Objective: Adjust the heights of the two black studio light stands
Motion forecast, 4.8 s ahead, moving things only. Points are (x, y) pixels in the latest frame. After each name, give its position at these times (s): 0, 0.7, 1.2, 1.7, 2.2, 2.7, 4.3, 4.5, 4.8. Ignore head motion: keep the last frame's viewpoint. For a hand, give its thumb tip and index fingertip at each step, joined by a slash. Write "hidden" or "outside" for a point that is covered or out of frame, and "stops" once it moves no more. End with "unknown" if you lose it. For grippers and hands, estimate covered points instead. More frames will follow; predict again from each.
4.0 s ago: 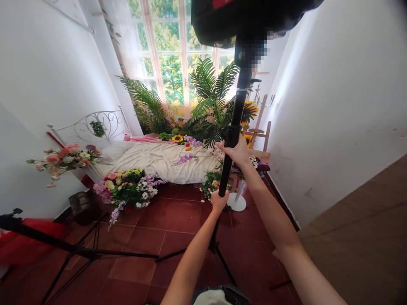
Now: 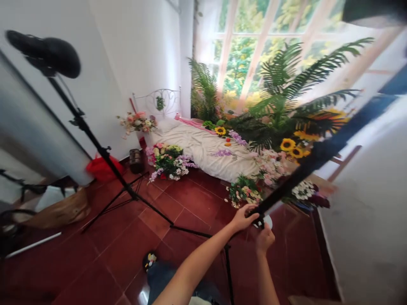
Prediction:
black light stand with dome reflector lamp: (86, 130) (86, 130) (86, 130) (86, 130) (81, 117) (82, 118) (78, 114) (85, 119) (82, 122)

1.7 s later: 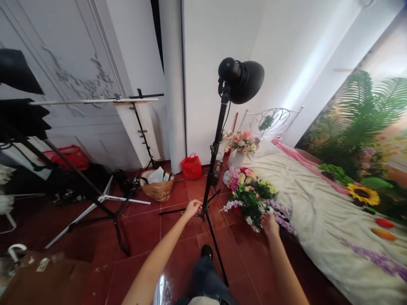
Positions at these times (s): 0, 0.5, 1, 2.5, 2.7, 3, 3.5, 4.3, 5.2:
black light stand with dome reflector lamp: (217, 140) (217, 132) (217, 133) (219, 131) (219, 134) (217, 139) (214, 150) (214, 152) (216, 139)
left hand: (202, 204)/(203, 205) (224, 143)/(222, 143) (224, 140)/(222, 141) (222, 139)/(220, 140) (222, 139)/(220, 139) (221, 146)/(219, 146) (218, 153)/(217, 154) (219, 155)/(216, 156) (221, 144)/(219, 146)

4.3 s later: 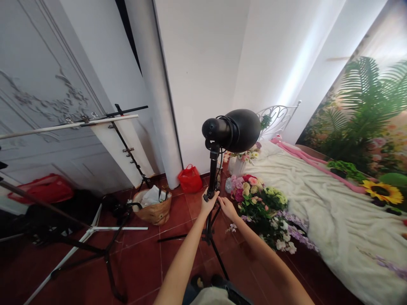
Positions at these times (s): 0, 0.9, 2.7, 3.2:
black light stand with dome reflector lamp: (212, 176) (213, 160) (213, 176) (212, 176)
left hand: (219, 192)/(216, 192) (222, 180)/(219, 181) (218, 192)/(216, 192) (215, 191)/(214, 191)

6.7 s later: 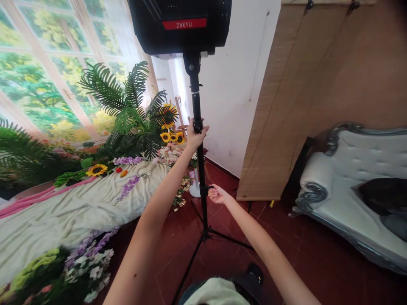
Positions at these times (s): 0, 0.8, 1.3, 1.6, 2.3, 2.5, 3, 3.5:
black light stand with red-labelled studio light: (197, 117) (199, 136) (200, 149) (201, 162) stops
left hand: (210, 126)/(203, 120) (213, 148)/(207, 149) (211, 161)/(207, 160) (209, 174)/(206, 173) stops

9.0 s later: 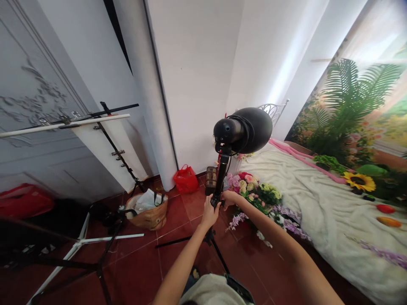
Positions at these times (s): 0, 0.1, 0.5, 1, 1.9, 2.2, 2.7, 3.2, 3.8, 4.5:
black light stand with dome reflector lamp: (220, 180) (220, 180) (220, 179) (220, 179) (220, 177) (228, 146) (227, 148) (233, 126) (228, 144) (226, 151)
left hand: (219, 203)/(216, 195) (219, 203)/(215, 195) (220, 203)/(217, 197) (219, 203)/(218, 197) (217, 205)/(212, 198) (220, 203)/(217, 200) (220, 202)/(219, 200) (221, 199)/(220, 200) (223, 197)/(221, 200) (222, 195)/(221, 199)

